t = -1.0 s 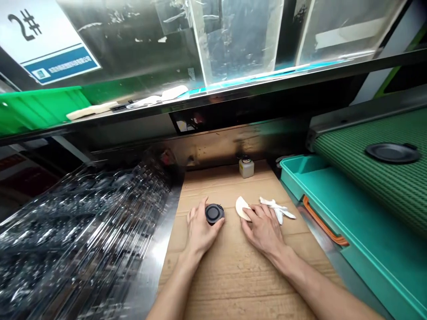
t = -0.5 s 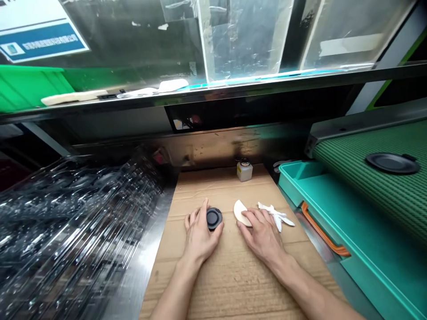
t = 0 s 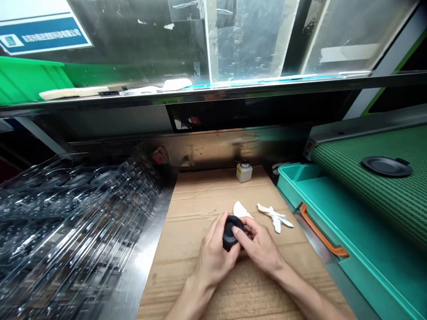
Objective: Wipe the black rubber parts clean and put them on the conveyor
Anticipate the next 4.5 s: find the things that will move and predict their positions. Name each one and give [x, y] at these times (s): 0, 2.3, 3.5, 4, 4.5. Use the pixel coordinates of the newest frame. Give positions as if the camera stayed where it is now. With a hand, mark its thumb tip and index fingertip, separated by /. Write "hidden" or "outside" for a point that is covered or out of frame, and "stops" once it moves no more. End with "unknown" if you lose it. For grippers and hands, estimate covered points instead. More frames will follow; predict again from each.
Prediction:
pair of black rubber discs: [232, 231] [228, 249] [200, 248] hidden hidden
white half-round sponge: [241, 211] [241, 211] [239, 212] [225, 207] [229, 208]
left hand: [238, 241]/[228, 213] [219, 236]/[237, 227] [215, 257]/[212, 248] unknown

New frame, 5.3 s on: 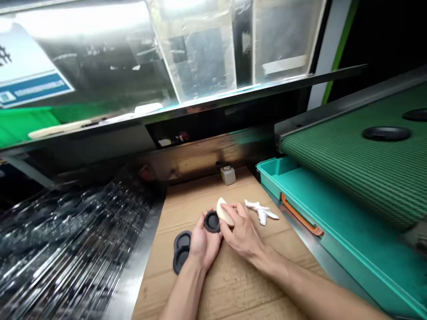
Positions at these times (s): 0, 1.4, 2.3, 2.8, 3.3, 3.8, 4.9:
white half-round sponge: [224, 212] [223, 234] [217, 229] [218, 215] [222, 207] [226, 223] [234, 206]
left hand: [207, 213]/[212, 209] [212, 214]/[220, 210] [211, 215]/[218, 208] [209, 214]/[217, 206] [212, 215]/[222, 207] [210, 214]/[217, 208] [212, 215]/[221, 211]
right hand: [223, 222]/[220, 206] [225, 226]/[218, 224] [219, 222]/[218, 213] [219, 220]/[221, 206] [221, 217]/[223, 203] [226, 216]/[222, 211] [237, 201]/[234, 196]

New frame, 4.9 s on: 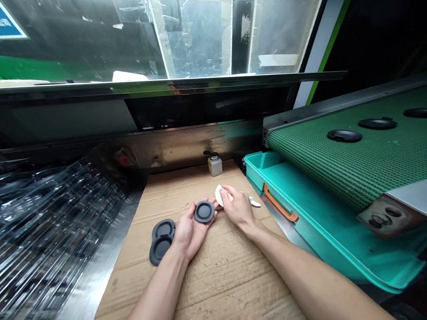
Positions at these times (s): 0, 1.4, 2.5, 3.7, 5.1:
black rubber disc: [204, 212] [211, 216] [161, 253] [165, 233] hidden
white half-round sponge: [220, 195] [221, 196] [217, 201] [215, 201] [207, 209]
left hand: [196, 204]/[207, 200] [226, 223]/[208, 207] [168, 248]/[154, 233] [167, 247]/[177, 222] unknown
right hand: [223, 190]/[221, 186] [220, 199]/[218, 195] [219, 199]/[217, 195] [220, 197]/[218, 195] outside/[385, 312]

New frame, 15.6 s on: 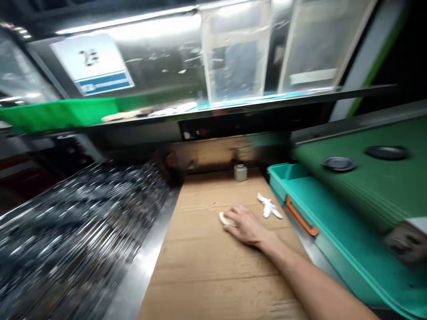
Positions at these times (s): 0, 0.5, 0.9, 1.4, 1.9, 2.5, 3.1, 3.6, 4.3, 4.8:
black rubber disc: [339, 164] [339, 164] [337, 153] [221, 204] [223, 204] [225, 209] [223, 209] [224, 208] [224, 213] [226, 208]
white half-round sponge: [226, 219] [242, 199] [245, 197] [248, 194] [221, 206] [223, 208] [232, 199] [234, 210] [227, 205] [231, 196]
right hand: [226, 223]/[223, 212] [243, 196]/[241, 198] unknown

